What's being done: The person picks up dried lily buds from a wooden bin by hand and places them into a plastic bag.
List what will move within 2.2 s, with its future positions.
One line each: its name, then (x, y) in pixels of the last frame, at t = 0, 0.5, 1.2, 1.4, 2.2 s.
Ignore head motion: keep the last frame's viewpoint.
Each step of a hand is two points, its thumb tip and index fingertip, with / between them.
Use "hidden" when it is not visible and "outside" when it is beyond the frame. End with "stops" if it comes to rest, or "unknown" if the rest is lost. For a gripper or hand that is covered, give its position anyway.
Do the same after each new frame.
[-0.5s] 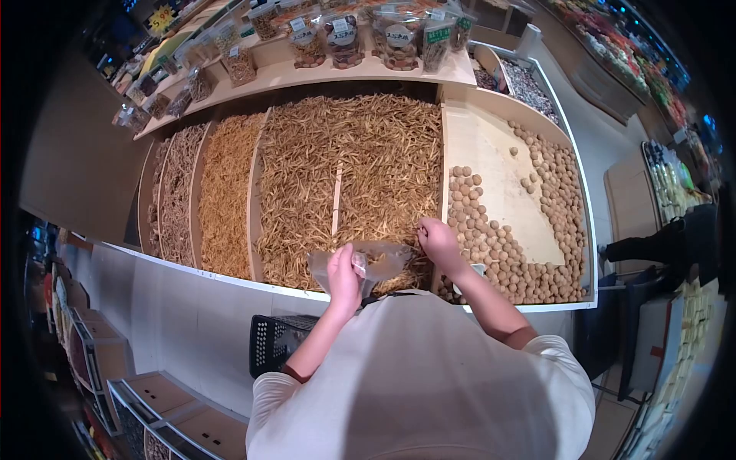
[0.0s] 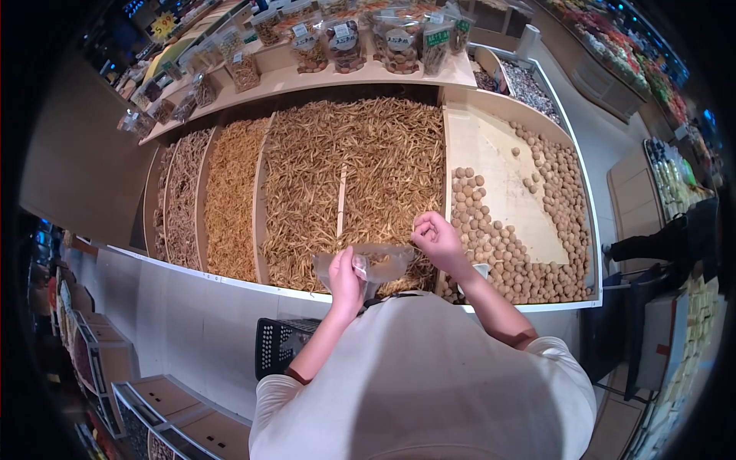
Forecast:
right hand: (414, 234)/(417, 229) (378, 265)/(379, 259) (423, 222)/(425, 215) (417, 221)/(419, 217) (412, 218)/(417, 217)

